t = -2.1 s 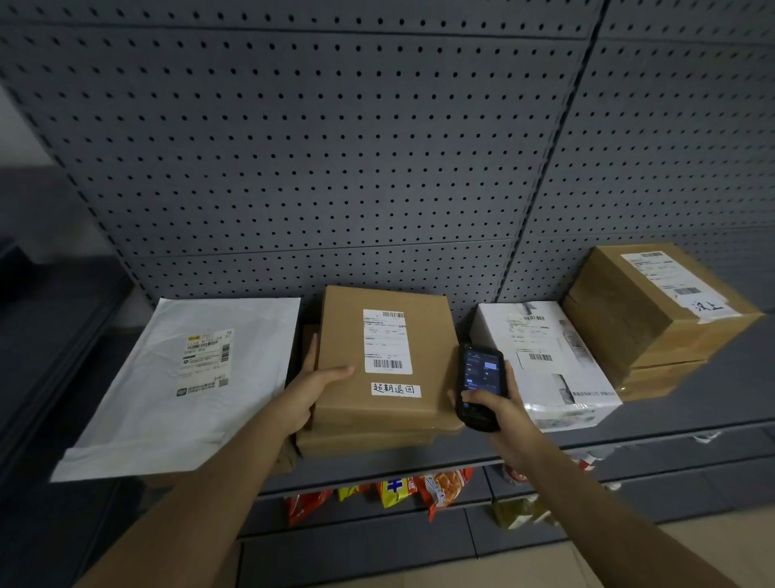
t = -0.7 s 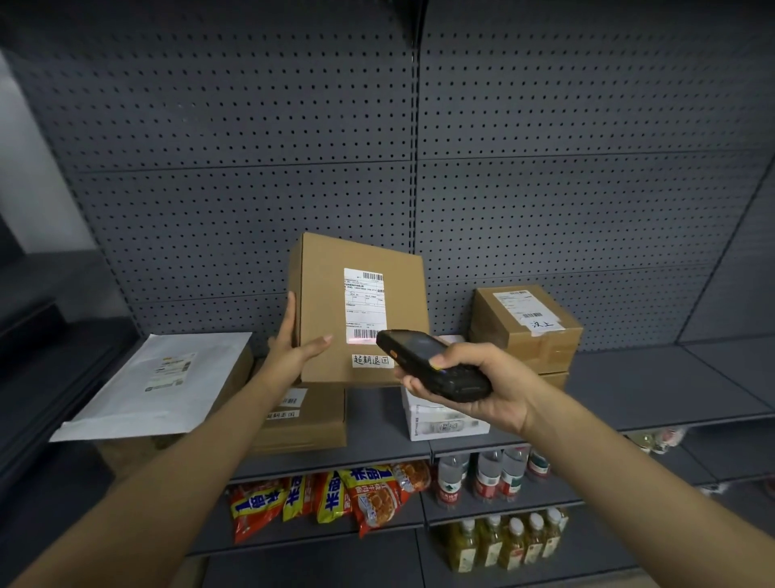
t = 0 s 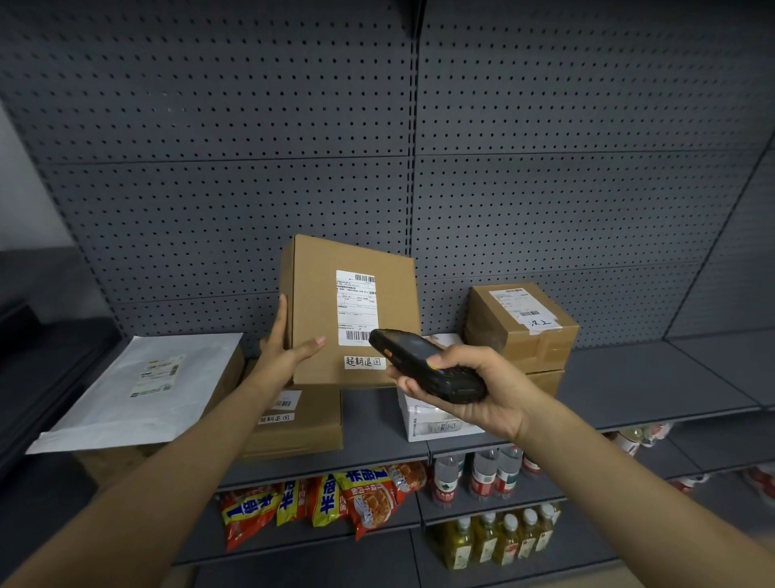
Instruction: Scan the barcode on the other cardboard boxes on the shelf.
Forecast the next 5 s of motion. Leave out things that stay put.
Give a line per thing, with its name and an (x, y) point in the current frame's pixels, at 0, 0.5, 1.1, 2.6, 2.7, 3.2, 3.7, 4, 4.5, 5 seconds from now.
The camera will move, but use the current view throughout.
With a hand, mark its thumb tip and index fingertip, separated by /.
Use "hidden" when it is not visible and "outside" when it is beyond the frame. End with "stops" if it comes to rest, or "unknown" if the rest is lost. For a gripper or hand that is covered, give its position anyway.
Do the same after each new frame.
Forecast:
black handheld barcode scanner: (426, 365) (421, 359) (490, 380) (349, 360) (342, 372) (338, 395) (347, 431) (349, 448) (352, 456) (357, 456)
flat brown cardboard box with labels: (352, 313) (355, 320) (421, 355) (453, 349) stops
flat brown cardboard box with labels: (294, 418) (294, 418) (294, 418) (294, 418) (294, 418) (286, 395) (289, 431) (289, 443) stops
left hand: (329, 338)/(283, 292) (326, 335)/(287, 298) (400, 352)/(389, 336) (274, 412)/(275, 389) (264, 413)/(264, 390) (264, 420)/(252, 394) (262, 457)/(242, 425) (258, 479)/(238, 447) (251, 484)/(227, 451) (244, 479)/(222, 435)
right hand: (431, 380)/(396, 358) (413, 372)/(400, 354) (469, 394)/(484, 359) (338, 377)/(341, 354) (329, 387)/(335, 369) (321, 405)/(331, 391) (329, 444)/(339, 421) (333, 468)/(341, 434) (334, 478)/(350, 438) (339, 474)/(352, 436)

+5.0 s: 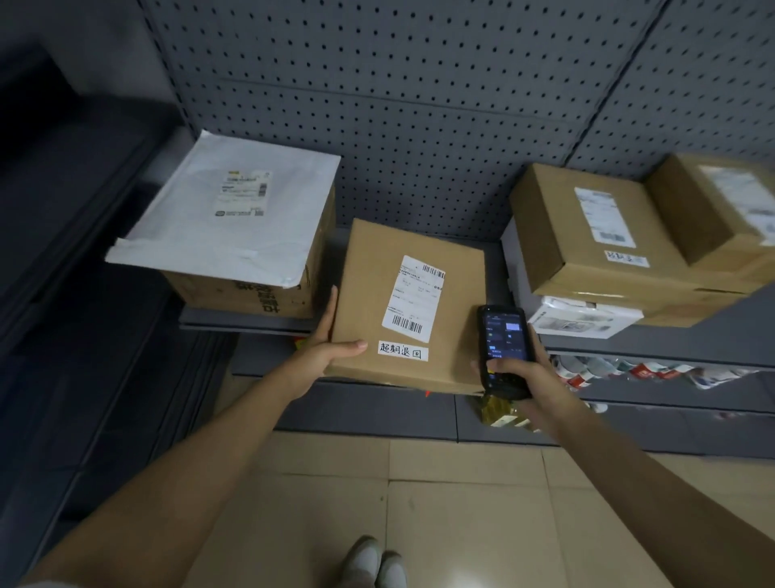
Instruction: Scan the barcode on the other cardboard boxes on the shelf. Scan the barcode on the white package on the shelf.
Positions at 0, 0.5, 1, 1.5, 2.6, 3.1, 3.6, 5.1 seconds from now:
black handheld barcode scanner: (506, 350) (607, 242) (773, 216) outside (722, 221) (720, 234) outside (432, 179)
flat brown cardboard box with labels: (409, 307) (488, 155) (538, 50) (536, 50) (491, 79) (543, 126) (633, 185) (620, 207)
left hand: (365, 343)/(333, 285) (442, 233)/(382, 131) (491, 151)/outside (514, 148)/outside (449, 160)/(375, 33) (507, 167)/(476, 103) (655, 191)/(619, 161) (279, 172)/(281, 154)
right hand: (486, 367)/(495, 323) (592, 261)/(557, 212) (751, 263)/(704, 133) outside/(708, 139) (759, 251)/(605, 188) (685, 276)/(701, 166) outside (413, 207)/(428, 136)

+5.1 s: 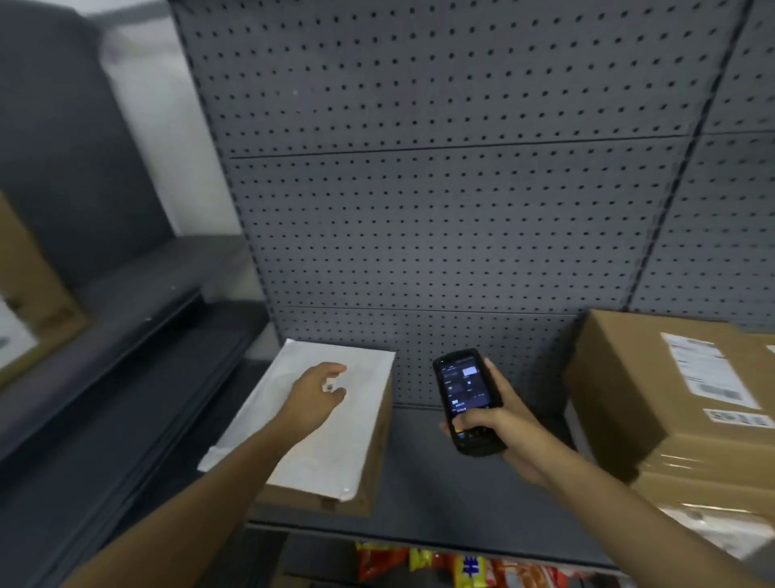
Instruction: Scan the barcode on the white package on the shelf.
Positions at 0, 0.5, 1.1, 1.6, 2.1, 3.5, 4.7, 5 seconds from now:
black handheld barcode scanner: (470, 401) (351, 452) (358, 458) (382, 412) (408, 348) (414, 354) (526, 376) (701, 376)
white padded mailer: (317, 418) (313, 413) (306, 415) (350, 348) (380, 284) (369, 295) (500, 285) (626, 240)
left hand: (340, 390)/(343, 372) (264, 427)/(264, 409) (260, 418)/(266, 398) (289, 353)/(305, 329) (320, 310)/(335, 283) (312, 323)/(325, 294) (421, 307)/(442, 278) (526, 269)/(549, 232)
right hand: (454, 431)/(462, 360) (331, 478)/(345, 424) (330, 484)/(358, 423) (358, 439)/(375, 375) (388, 366)/(385, 317) (400, 373)/(388, 327) (498, 389)/(503, 348) (677, 388)/(672, 335)

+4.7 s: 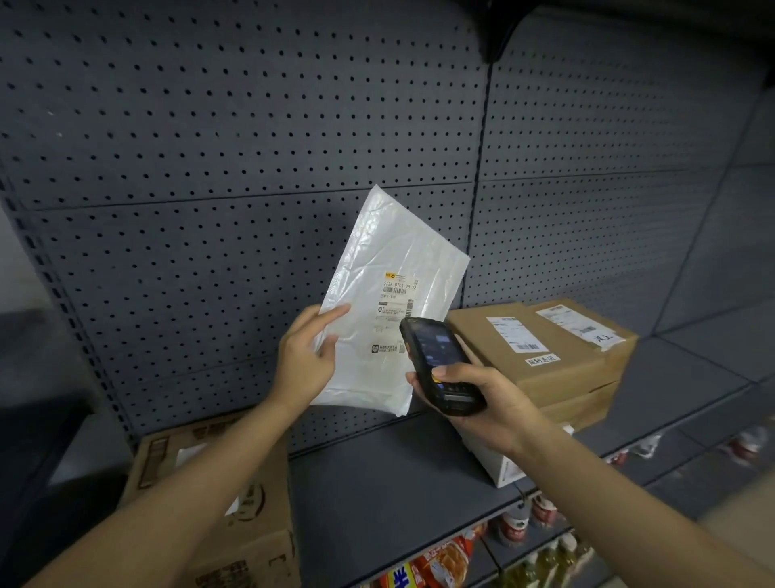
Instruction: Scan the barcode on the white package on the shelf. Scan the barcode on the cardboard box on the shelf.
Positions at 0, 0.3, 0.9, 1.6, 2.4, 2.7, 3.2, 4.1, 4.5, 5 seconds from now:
black handheld barcode scanner: (441, 365) (535, 331) (651, 308) (603, 330) (296, 450) (280, 448) (335, 461) (539, 495) (582, 565) outside
white padded mailer: (387, 303) (463, 255) (531, 335) (512, 354) (522, 340) stops
tall cardboard box with black print: (212, 503) (212, 503) (212, 503) (212, 503) (148, 449) (86, 449) (185, 471) outside outside outside
left hand: (330, 337)/(344, 306) (410, 285)/(421, 254) (508, 336)/(498, 316) (482, 359)/(471, 346) (137, 502)/(131, 477) (141, 501)/(137, 472) (200, 525)/(182, 481) (438, 552)/(392, 506) (444, 584)/(401, 530) outside/(404, 543)
right hand: (430, 380)/(413, 351) (529, 341)/(512, 311) (646, 312)/(622, 290) (601, 338)/(575, 314) (275, 470)/(279, 453) (254, 468)/(275, 432) (321, 493)/(322, 445) (536, 533)/(520, 465) outside/(544, 535) outside

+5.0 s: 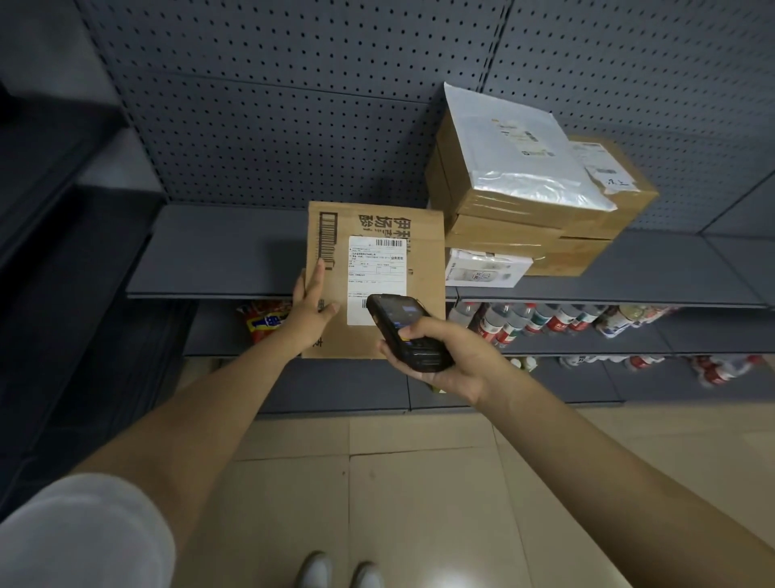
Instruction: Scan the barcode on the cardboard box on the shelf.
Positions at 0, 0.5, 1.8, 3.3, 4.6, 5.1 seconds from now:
black handheld barcode scanner: (408, 332) (410, 330) (441, 295) (426, 206) (416, 197) (437, 98)
tall cardboard box with black print: (373, 279) (374, 278) (369, 262) (380, 188) stops
left hand: (338, 304)/(319, 258) (339, 302)/(320, 256) (336, 269)/(318, 232) (345, 197)/(329, 175) (342, 183)/(332, 175) (347, 97)/(349, 79)
right hand: (396, 337)/(387, 320) (396, 334)/(389, 321) (419, 305)/(427, 288) (409, 218)/(429, 195) (398, 211)/(416, 185) (415, 114)/(426, 92)

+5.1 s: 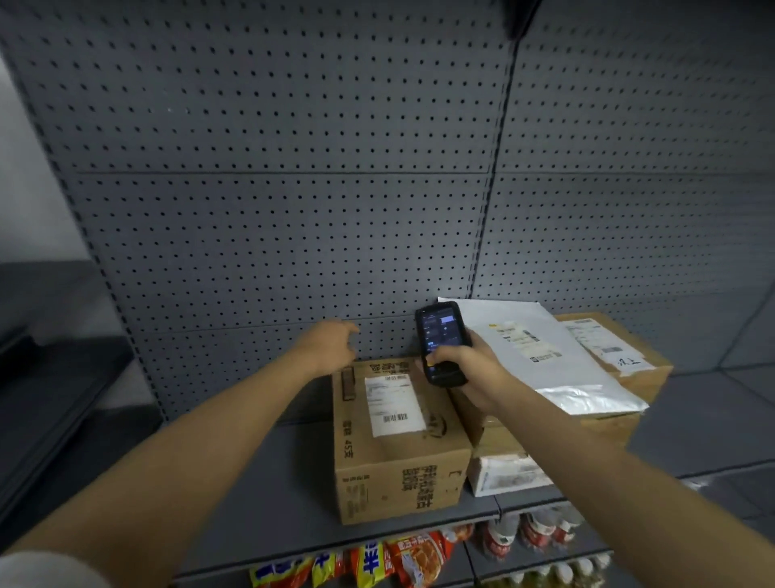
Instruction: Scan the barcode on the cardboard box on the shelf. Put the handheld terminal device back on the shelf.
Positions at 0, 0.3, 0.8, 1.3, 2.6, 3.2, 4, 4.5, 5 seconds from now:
black handheld barcode scanner: (443, 343) (553, 339) outside outside outside outside outside outside outside
left hand: (357, 346)/(356, 325) (448, 313)/(456, 298) outside outside outside outside outside outside outside
right hand: (427, 363)/(431, 336) (534, 355)/(539, 328) outside outside outside outside outside outside outside

